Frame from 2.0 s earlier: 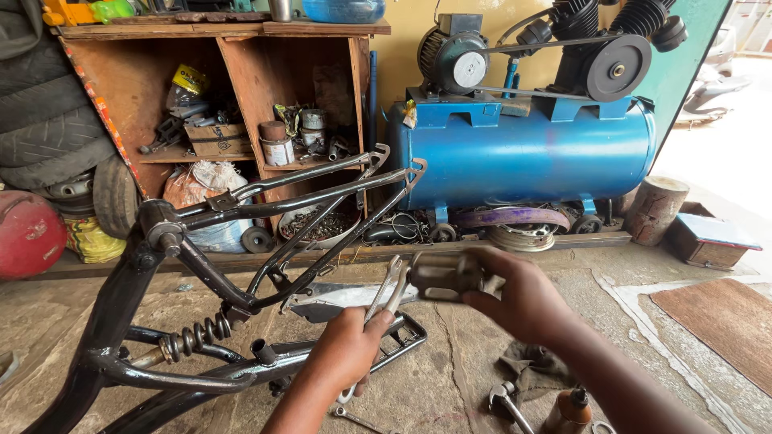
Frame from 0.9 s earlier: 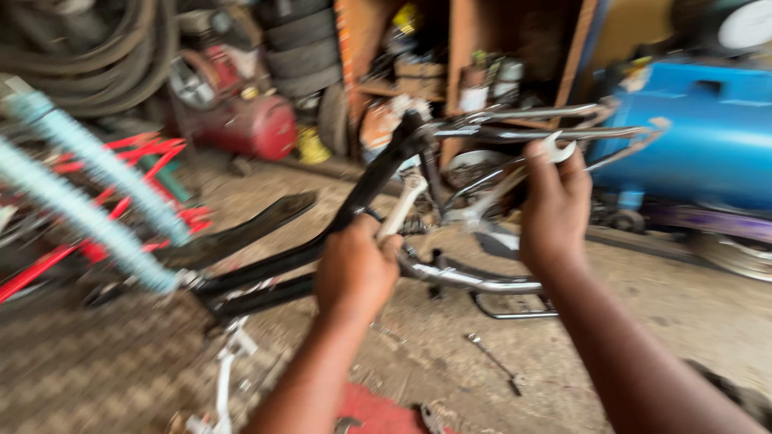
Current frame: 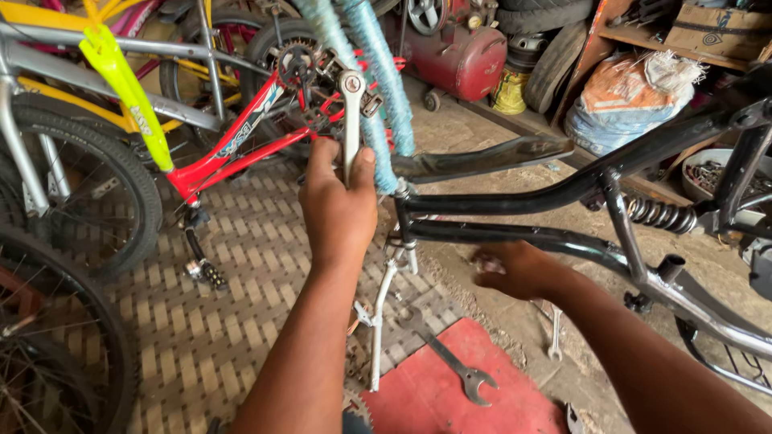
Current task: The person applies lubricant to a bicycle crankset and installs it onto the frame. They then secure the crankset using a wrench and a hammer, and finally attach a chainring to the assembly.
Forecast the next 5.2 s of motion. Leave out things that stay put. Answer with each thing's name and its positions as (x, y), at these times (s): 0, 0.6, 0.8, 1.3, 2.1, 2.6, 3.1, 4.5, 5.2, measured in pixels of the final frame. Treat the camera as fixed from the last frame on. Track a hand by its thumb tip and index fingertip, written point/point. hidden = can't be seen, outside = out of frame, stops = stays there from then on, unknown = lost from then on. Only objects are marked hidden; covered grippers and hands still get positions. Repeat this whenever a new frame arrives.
silver crank arm with pedal: (351, 130) (702, 146) outside outside outside outside outside outside outside
small open-ended spanner: (596, 331) (572, 320) stops
left hand: (371, 147)/(353, 154) (698, 175)/(662, 182) outside outside outside outside outside outside outside
right hand: (478, 280)/(476, 261) (736, 269)/(737, 233) outside outside outside outside outside outside outside

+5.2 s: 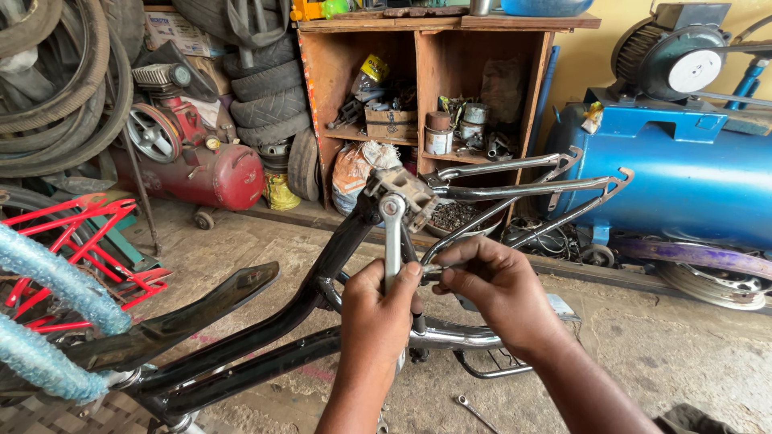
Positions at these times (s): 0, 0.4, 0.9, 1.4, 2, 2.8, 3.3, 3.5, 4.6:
silver crank arm with pedal: (392, 248) (397, 248) (396, 250) (368, 251) (314, 260) (256, 211) (328, 90) (348, 103) (363, 128)
small metal cotter pin: (431, 270) (429, 271) (436, 268) (489, 225) hidden hidden hidden hidden hidden
left hand: (417, 267)/(422, 288) (420, 270)/(423, 293) (417, 271)/(421, 290) (390, 261)/(399, 288) (326, 270)/(342, 294) (265, 220)/(294, 235) (331, 87)/(344, 101) (351, 96)/(361, 111) (375, 147)/(379, 146)
right hand: (449, 272)/(444, 264) (443, 266)/(438, 272) (461, 269)/(455, 265) (497, 232)/(483, 224) (516, 195)/(511, 208) (515, 278)/(508, 308) (436, 256)/(428, 263) (422, 229)/(415, 234) (434, 244)/(428, 245)

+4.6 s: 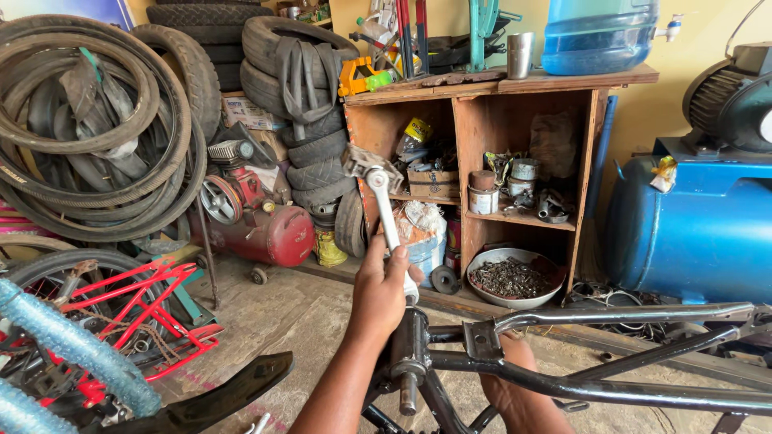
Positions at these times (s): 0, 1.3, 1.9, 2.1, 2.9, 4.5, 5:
silver crank arm with pedal: (390, 227) (388, 229) (367, 235) (375, 232) (362, 241) (378, 286) (367, 280)
small metal cotter pin: hidden (443, 289) (423, 297) (422, 295) (419, 288) hidden hidden
left hand: (402, 248)/(409, 243) (409, 251)/(402, 242) (395, 247)/(389, 252) (401, 247)/(390, 252) (395, 252)/(385, 253) (403, 273)/(381, 274) unknown
right hand: (480, 339)/(474, 338) (449, 291)/(450, 278) (435, 288)/(445, 290) (434, 285)/(443, 294) (437, 281)/(429, 287) outside outside

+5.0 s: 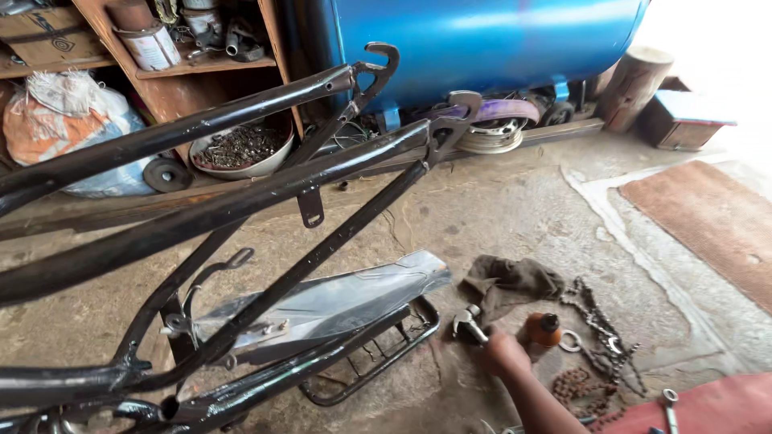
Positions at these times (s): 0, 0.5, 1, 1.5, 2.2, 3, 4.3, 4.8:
steel claw hammer: (475, 330) (480, 315) outside outside outside hidden hidden hidden
right hand: (479, 347)/(487, 336) (456, 298)/(464, 288) (94, 43)/outside outside outside unknown

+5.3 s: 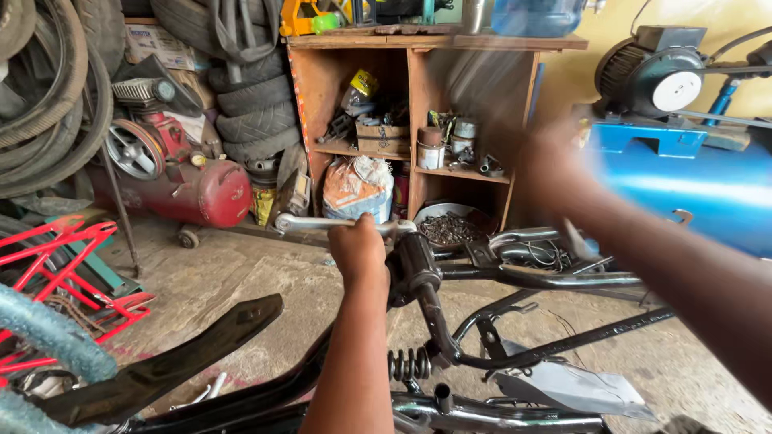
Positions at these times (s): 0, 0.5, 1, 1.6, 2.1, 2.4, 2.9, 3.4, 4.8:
silver crank arm with pedal: (338, 223) (368, 236) (385, 228) (417, 214) stops
steel claw hammer: (507, 121) (532, 216) (417, 224) (337, 229) (357, 197) (385, 197) (393, 205) (392, 207) (382, 212)
left hand: (367, 214)/(364, 224) (336, 212)/(322, 242) (407, 174)/(420, 164) (366, 188)/(366, 192) (381, 192)/(360, 196) (400, 196)/(385, 190) (412, 209)/(398, 204) (411, 214)/(404, 199) (413, 206)/(405, 203)
right hand: (484, 138)/(495, 123) (512, 239)/(521, 246) (438, 164)/(422, 177) (471, 174)/(462, 165) (483, 246)/(487, 238) (453, 211)/(459, 208) (438, 229)/(429, 219) (435, 234)/(427, 225) (441, 212)/(427, 206)

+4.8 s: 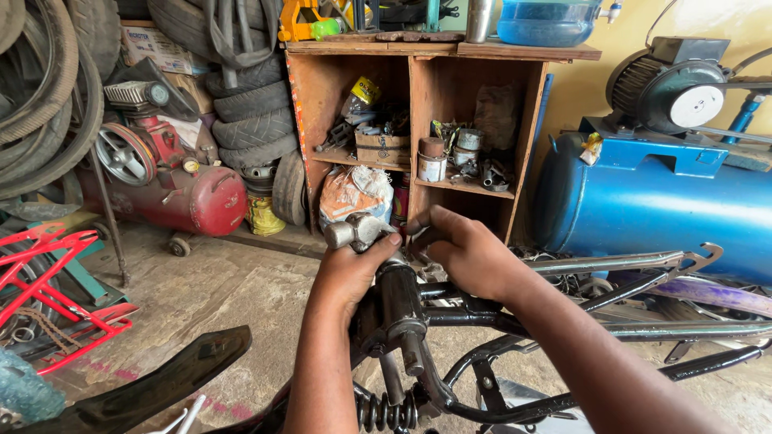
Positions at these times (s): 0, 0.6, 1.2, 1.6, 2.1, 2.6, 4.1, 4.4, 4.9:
steel claw hammer: (362, 244) (360, 243) (360, 245) (359, 242) (341, 235) (471, 190) outside outside hidden
left hand: (397, 239)/(390, 233) (395, 241)/(389, 236) (396, 240)/(389, 233) (396, 240)/(389, 235) (372, 219)/(365, 220) (624, 144)/(574, 123) outside outside (498, 399)/(463, 389)
right hand: (429, 248)/(414, 239) (422, 251)/(412, 248) (403, 247)/(413, 254) (408, 258)/(412, 252) (411, 229)/(418, 227) (523, 270)/(533, 213) outside outside outside

